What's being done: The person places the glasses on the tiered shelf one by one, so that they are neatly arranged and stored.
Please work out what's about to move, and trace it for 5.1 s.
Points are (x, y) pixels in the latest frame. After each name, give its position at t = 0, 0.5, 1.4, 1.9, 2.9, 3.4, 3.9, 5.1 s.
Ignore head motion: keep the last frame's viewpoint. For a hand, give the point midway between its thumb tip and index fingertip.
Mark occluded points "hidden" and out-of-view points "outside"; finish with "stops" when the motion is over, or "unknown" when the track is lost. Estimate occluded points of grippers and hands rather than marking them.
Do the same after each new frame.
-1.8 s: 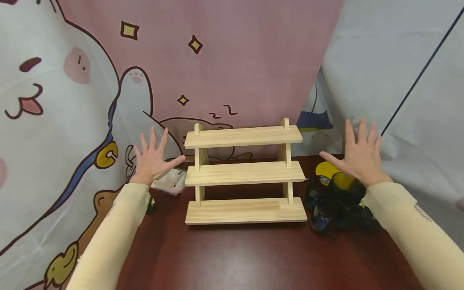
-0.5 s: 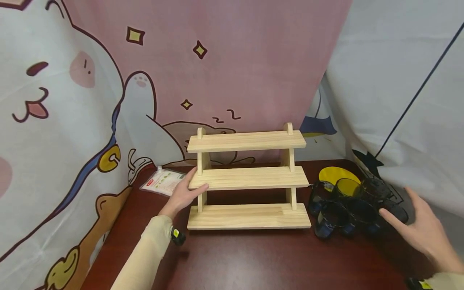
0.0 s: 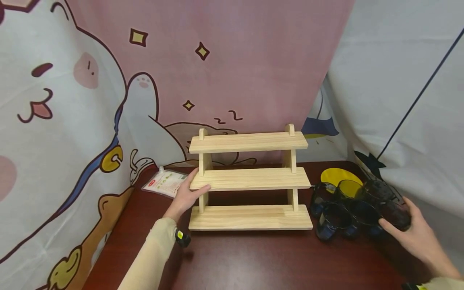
dark translucent glass: (389, 220) (389, 220) (395, 224) (402, 230) (412, 210) (372, 194) (336, 182) (266, 149)
right hand: (401, 206) (396, 209) (399, 211) (406, 216) (415, 196) (375, 178) (339, 169) (266, 136)

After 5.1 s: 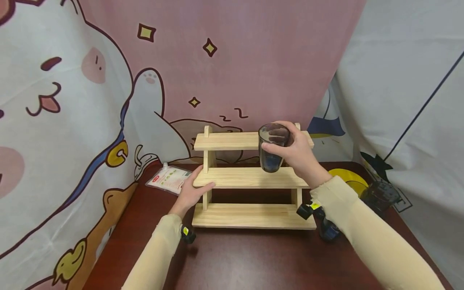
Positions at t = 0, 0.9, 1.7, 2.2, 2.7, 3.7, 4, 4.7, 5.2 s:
dark translucent glass: (273, 147) (250, 130) (241, 126) (236, 124) stops
right hand: (272, 134) (251, 118) (245, 112) (239, 111) (240, 109) (283, 135) (305, 146) (359, 179) (379, 205)

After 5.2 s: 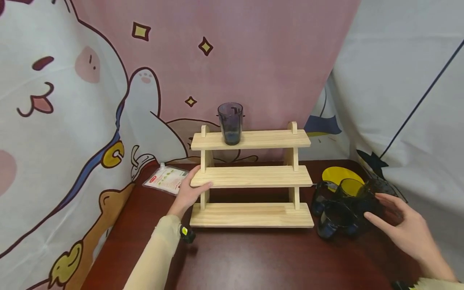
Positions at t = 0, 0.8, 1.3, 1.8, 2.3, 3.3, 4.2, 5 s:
dark translucent glass: (360, 217) (360, 217) (363, 219) (367, 223) (370, 226) (394, 230) (384, 211) (331, 184)
right hand: (376, 203) (373, 210) (370, 213) (372, 216) (376, 219) (403, 217) (388, 195) (336, 169)

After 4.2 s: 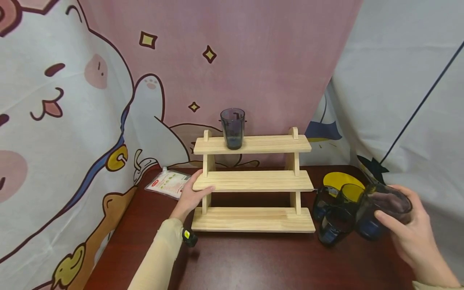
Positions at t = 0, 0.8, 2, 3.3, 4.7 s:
dark translucent glass: (382, 212) (332, 185) (285, 141) (270, 128) (270, 127)
right hand: (388, 199) (336, 173) (290, 127) (275, 114) (278, 118)

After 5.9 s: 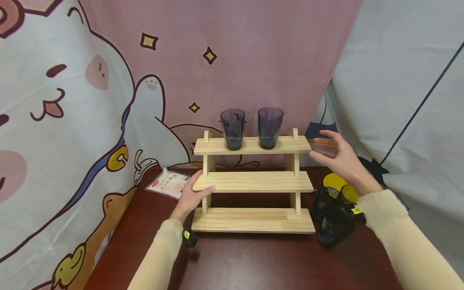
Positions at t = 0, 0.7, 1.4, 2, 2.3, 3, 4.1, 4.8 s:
right hand: (321, 141) (341, 163) (355, 196) (355, 210) (350, 214) (342, 222) stops

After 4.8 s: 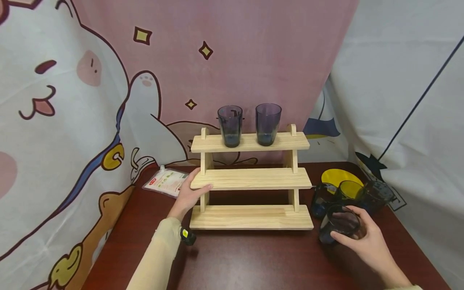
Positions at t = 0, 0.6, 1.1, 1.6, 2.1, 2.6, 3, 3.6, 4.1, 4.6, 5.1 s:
dark translucent glass: (341, 226) (336, 217) (321, 204) (301, 194) (280, 183) (261, 173) (249, 170) (242, 167) (236, 166) stops
right hand: (344, 219) (341, 209) (327, 196) (306, 186) (284, 174) (264, 166) (252, 162) (244, 159) (239, 157) stops

